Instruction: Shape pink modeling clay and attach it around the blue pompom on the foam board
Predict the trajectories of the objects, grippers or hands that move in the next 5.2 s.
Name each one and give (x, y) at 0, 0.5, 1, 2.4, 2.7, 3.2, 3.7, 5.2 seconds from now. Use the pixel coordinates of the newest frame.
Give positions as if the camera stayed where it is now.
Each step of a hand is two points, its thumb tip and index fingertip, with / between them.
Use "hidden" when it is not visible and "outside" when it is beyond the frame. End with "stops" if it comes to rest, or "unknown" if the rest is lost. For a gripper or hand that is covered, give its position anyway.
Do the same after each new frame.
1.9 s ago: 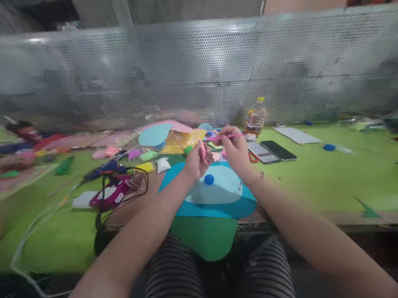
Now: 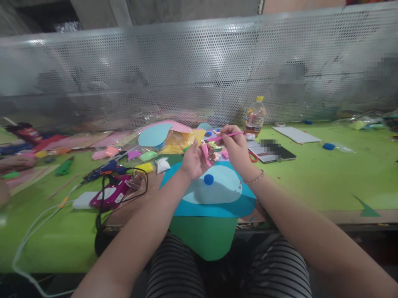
left hand: (200, 139)/(209, 147) (207, 142)/(213, 147) (205, 140)/(210, 149) (215, 145)/(215, 146) (215, 145)/(216, 145) (215, 145)/(215, 146) (215, 145)/(215, 146) (204, 138)/(211, 146)
right hand: (222, 134)/(223, 134) (227, 127)/(226, 131) (225, 129)/(227, 133) (216, 136)/(216, 140) (217, 135)/(216, 139) (215, 136)/(214, 140) (215, 136)/(214, 140) (220, 132)/(220, 135)

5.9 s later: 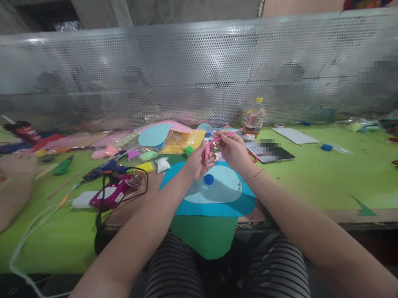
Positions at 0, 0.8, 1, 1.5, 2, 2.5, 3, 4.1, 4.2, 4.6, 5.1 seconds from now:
thin pink sculpting tool: (223, 137) (223, 136) (224, 136) (224, 136) (230, 131) stops
right hand: (220, 135)/(219, 135) (219, 136)/(219, 134) (220, 136)/(220, 133) (221, 136)/(222, 134) (224, 130)/(222, 131) (223, 131)/(221, 132) (222, 131)/(221, 132) (225, 129)/(225, 130) (224, 129)/(224, 130) (221, 130)/(223, 133) (221, 131)/(222, 134)

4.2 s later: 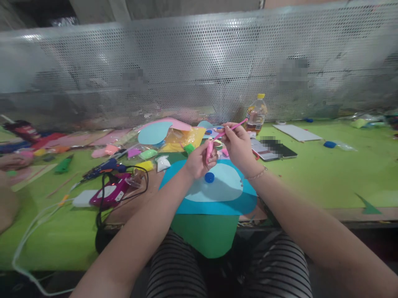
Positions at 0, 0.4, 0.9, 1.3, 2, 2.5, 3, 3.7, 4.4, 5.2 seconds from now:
thin pink sculpting tool: (232, 129) (232, 128) (232, 128) (233, 130) (232, 130) (217, 133) (221, 135) (219, 135) stops
left hand: (209, 140)/(218, 145) (209, 140)/(218, 146) (209, 140)/(218, 145) (209, 140)/(217, 146) (209, 140)/(214, 148) (210, 152)/(211, 153) (210, 142)/(216, 154) (211, 141)/(215, 154) (208, 141)/(211, 155) (203, 137)/(210, 142)
right hand: (225, 126)/(225, 127) (222, 127)/(223, 130) (221, 128)/(223, 131) (226, 125)/(227, 130) (228, 126)/(226, 128) (210, 142)/(208, 142) (210, 143)/(210, 144) (210, 143)/(207, 142) (210, 143)/(210, 144) (216, 139)/(213, 134)

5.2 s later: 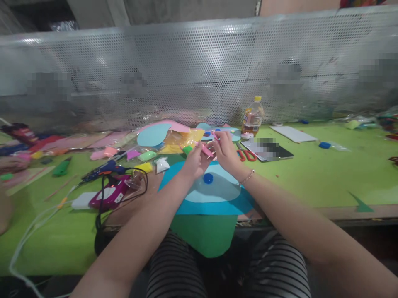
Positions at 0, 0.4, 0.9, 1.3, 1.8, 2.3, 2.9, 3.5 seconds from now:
thin pink sculpting tool: (215, 136) (224, 132) (228, 130) (229, 130) (220, 134) (220, 132) (222, 131) (220, 133)
left hand: (202, 139)/(209, 144) (210, 142)/(215, 149) (218, 148)/(214, 148) (216, 147)/(214, 146) (217, 148)/(213, 146) (218, 149)/(214, 147) (216, 149)/(216, 146) (198, 147)/(210, 141)
right hand: (214, 141)/(212, 136) (223, 135)/(220, 128) (230, 132)/(225, 127) (231, 130)/(225, 127) (219, 135)/(219, 129) (221, 133)/(218, 131) (222, 132)/(219, 129) (219, 136)/(218, 132)

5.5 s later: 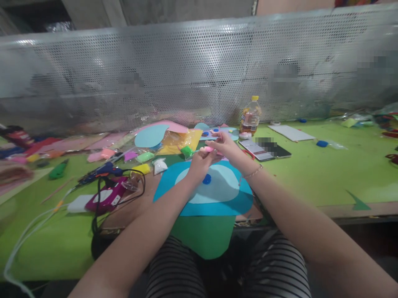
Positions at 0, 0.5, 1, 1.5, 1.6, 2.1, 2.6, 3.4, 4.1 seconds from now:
pink clay roll: (207, 149) (208, 148) (211, 148) (206, 147) (207, 149) (204, 150) (202, 148) (202, 150) (193, 150)
left hand: (218, 150)/(220, 152) (215, 147)/(218, 150) (212, 145)/(216, 147) (202, 140)/(211, 143) (201, 139)/(210, 145) (205, 142)/(212, 145) (210, 143)/(210, 151) (210, 145)/(205, 154) (201, 144)/(199, 151)

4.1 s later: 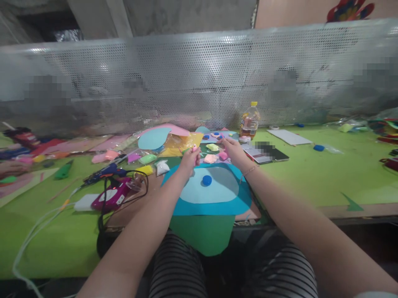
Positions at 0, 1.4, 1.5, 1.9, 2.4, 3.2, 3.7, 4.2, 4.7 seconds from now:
pink clay roll: (195, 152) (199, 167) stops
thin pink sculpting tool: (220, 142) (218, 170) stops
small bag of white clay: (162, 168) (161, 170) (163, 169) (191, 151) (198, 158) (199, 163) (198, 162) (194, 156) (180, 159)
left hand: (201, 147)/(199, 154) (168, 168)/(164, 164) (169, 169)/(165, 163) (191, 158)/(188, 151) (202, 163)/(198, 160) (203, 168)/(203, 165) (205, 168)/(203, 164) (199, 162)/(196, 159) (185, 159)/(177, 157)
right hand: (221, 137)/(218, 144) (212, 152)/(218, 159) (212, 153)/(218, 159) (212, 153)/(214, 157) (206, 157)/(202, 158) (205, 161)/(204, 164) (206, 161)/(204, 160) (212, 145)/(214, 148) (210, 149)/(211, 152)

